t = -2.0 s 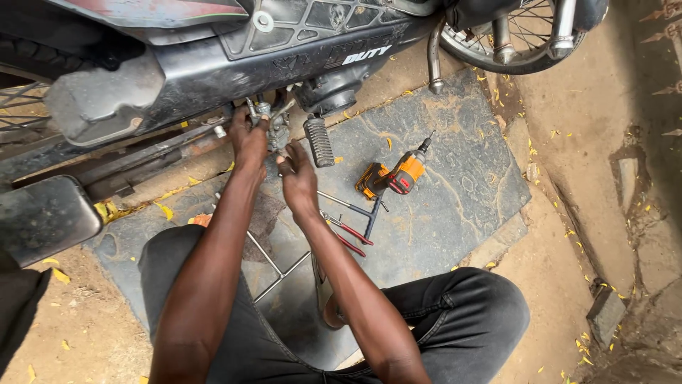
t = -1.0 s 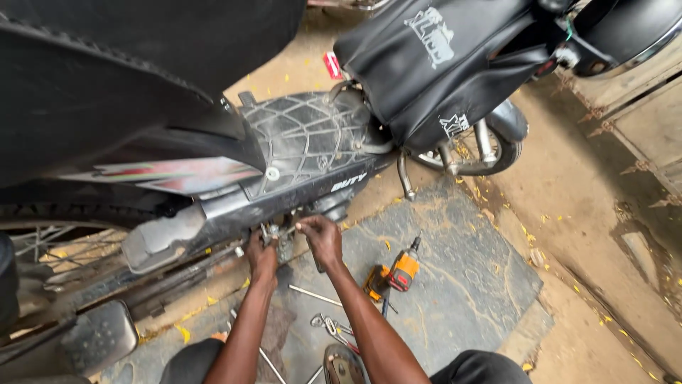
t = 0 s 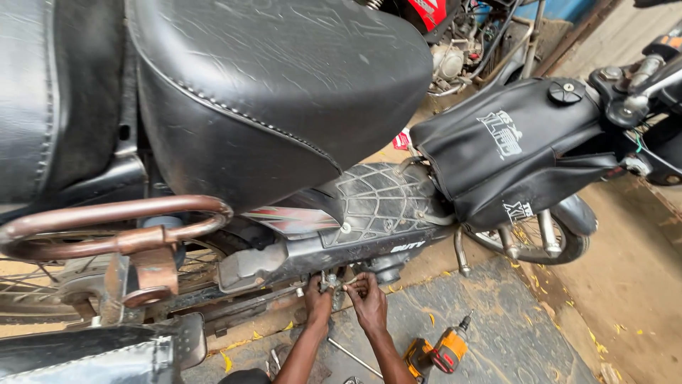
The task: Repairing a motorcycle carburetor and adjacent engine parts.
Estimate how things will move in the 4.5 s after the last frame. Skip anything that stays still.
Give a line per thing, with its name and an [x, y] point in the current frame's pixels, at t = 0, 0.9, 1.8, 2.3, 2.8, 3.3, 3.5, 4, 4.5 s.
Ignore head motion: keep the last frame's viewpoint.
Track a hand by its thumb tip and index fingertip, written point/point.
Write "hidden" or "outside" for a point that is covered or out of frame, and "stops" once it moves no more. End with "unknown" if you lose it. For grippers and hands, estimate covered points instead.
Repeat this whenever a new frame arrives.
grey metal carburetor: [334, 288] [337, 294] [347, 291] [347, 293] [347, 289] [342, 286] [338, 281] stops
thin beige fuel hose: [347, 285] [350, 290] [359, 291] [358, 294] [358, 290] [356, 285] [353, 281] stops
left hand: [332, 288]/[320, 276] [337, 294]/[327, 283] [347, 294]/[335, 280] [345, 297]/[333, 282] [345, 294]/[335, 280] [343, 286]/[336, 275] [336, 286]/[326, 274] stops
right hand: [345, 286]/[357, 277] [353, 291]/[364, 289] [362, 290]/[373, 289] [362, 292]/[372, 293] [361, 289]/[372, 291] [359, 284]/[368, 285] [354, 280]/[365, 281] stops

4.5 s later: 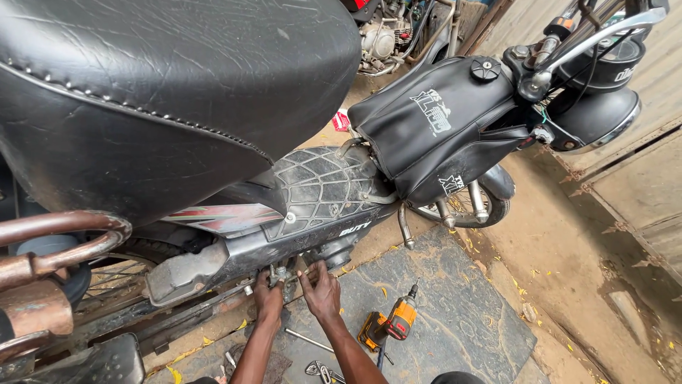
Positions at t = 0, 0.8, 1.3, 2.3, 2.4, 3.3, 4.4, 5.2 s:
right hand: [299, 272]/[310, 271] [301, 270]/[309, 270] [301, 270]/[307, 264] [292, 279]/[292, 264] [293, 276]/[298, 264] stops

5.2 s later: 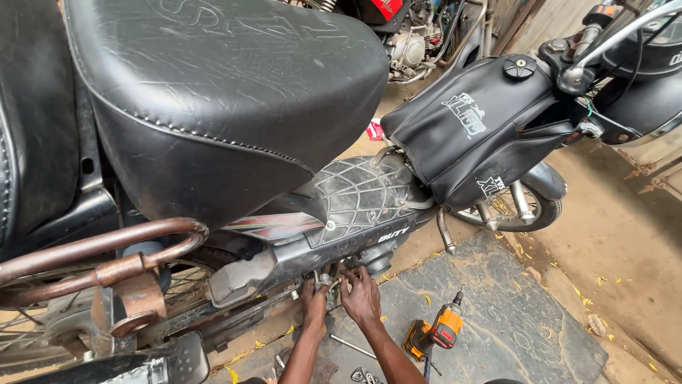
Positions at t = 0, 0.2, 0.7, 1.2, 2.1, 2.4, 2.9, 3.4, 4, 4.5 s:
grey metal carburetor: [327, 283] [327, 284] [327, 283] [323, 287] [320, 290] [323, 297] [327, 303] stops
left hand: [326, 285]/[312, 277] [325, 286]/[315, 278] [326, 285]/[319, 278] [323, 289]/[313, 278] [329, 300]/[317, 283] [334, 298]/[313, 290] [335, 302]/[317, 303] [338, 301]/[321, 297] stops
right hand: [343, 280]/[346, 271] [342, 280]/[347, 272] [343, 280]/[347, 270] [338, 279]/[344, 281] [317, 284]/[329, 284] [316, 284]/[326, 272] [321, 289]/[336, 287] [327, 285]/[338, 281] [327, 286]/[335, 285] [326, 289]/[334, 288]

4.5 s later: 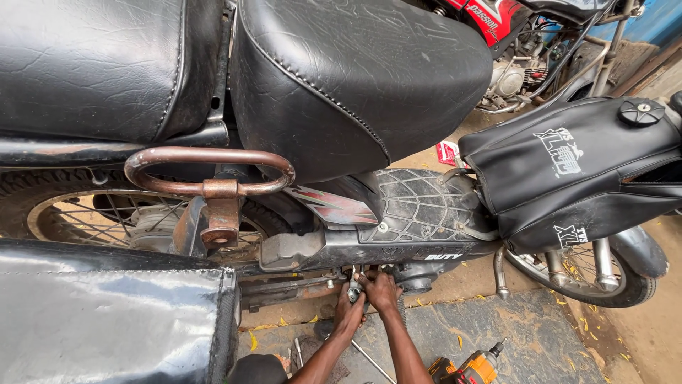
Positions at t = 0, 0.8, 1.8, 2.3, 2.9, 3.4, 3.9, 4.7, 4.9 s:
right hand: [357, 277]/[364, 279] [357, 276]/[367, 279] [385, 290]/[385, 281] [383, 290]/[384, 283] [382, 292]/[384, 289] [384, 294]/[384, 287] [384, 297]/[385, 293] [384, 290]/[385, 281] [387, 289]/[384, 286]

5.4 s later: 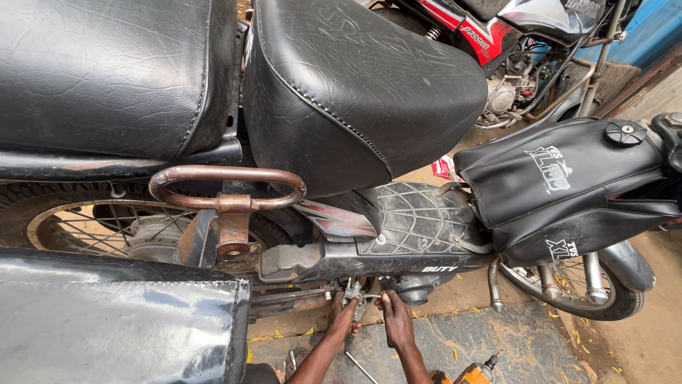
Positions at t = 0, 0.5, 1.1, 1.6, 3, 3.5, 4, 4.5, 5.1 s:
thin beige fuel hose: [373, 295] [372, 296] [375, 293] [377, 295] [365, 282] [364, 284] [366, 285] [367, 291] [369, 291]
left hand: [356, 300]/[342, 292] [356, 299]/[341, 291] [357, 298]/[344, 290] [358, 298]/[343, 290] [350, 290]/[340, 282] [350, 288]/[340, 282] [351, 287]/[335, 283] [348, 292]/[339, 291] [342, 294]/[341, 290]
right hand: [383, 294]/[378, 297] [383, 295]/[381, 304] [383, 294]/[380, 293] [385, 301]/[382, 292] [378, 287]/[380, 275] [377, 287]/[379, 280] [378, 287]/[379, 280] [380, 295]/[381, 289] [382, 291]/[383, 282]

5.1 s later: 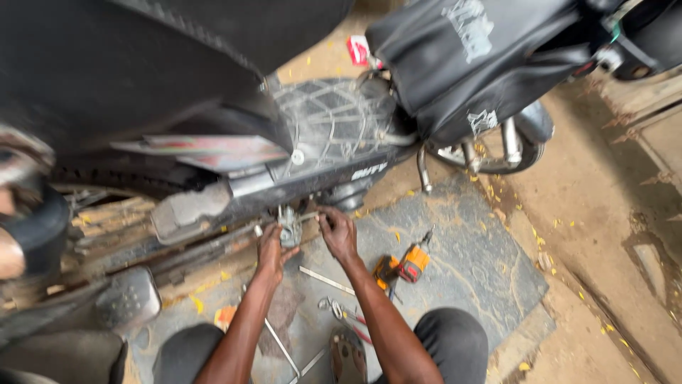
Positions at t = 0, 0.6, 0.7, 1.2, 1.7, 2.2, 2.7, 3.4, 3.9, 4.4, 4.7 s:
grey metal carburetor: [289, 228] [287, 223] [287, 222] [286, 223] [287, 221] [286, 220] [289, 215] [284, 229] [295, 202] [305, 212] [303, 213]
thin beige fuel hose: [308, 217] [305, 213] [305, 212] [304, 213] [305, 211] [310, 203] stops
silver open-ended spanner: hidden hidden hidden hidden hidden hidden hidden hidden outside [467, 106] [439, 139]
left hand: [278, 226]/[278, 222] [281, 219]/[281, 217] [282, 219]/[282, 218] [283, 219]/[278, 217] [285, 219]/[280, 217] [284, 218]/[278, 214] [285, 215]/[280, 210] [280, 227]/[275, 225] [291, 202]/[286, 200] [301, 209]/[297, 209] [301, 213]/[298, 211]
right hand: [317, 216]/[318, 206] [315, 213]/[314, 205] [315, 213]/[314, 206] [315, 213]/[313, 206] [315, 213]/[313, 205] [348, 173]/[345, 171] outside outside outside [454, 98]/[446, 145] [427, 125]/[425, 180]

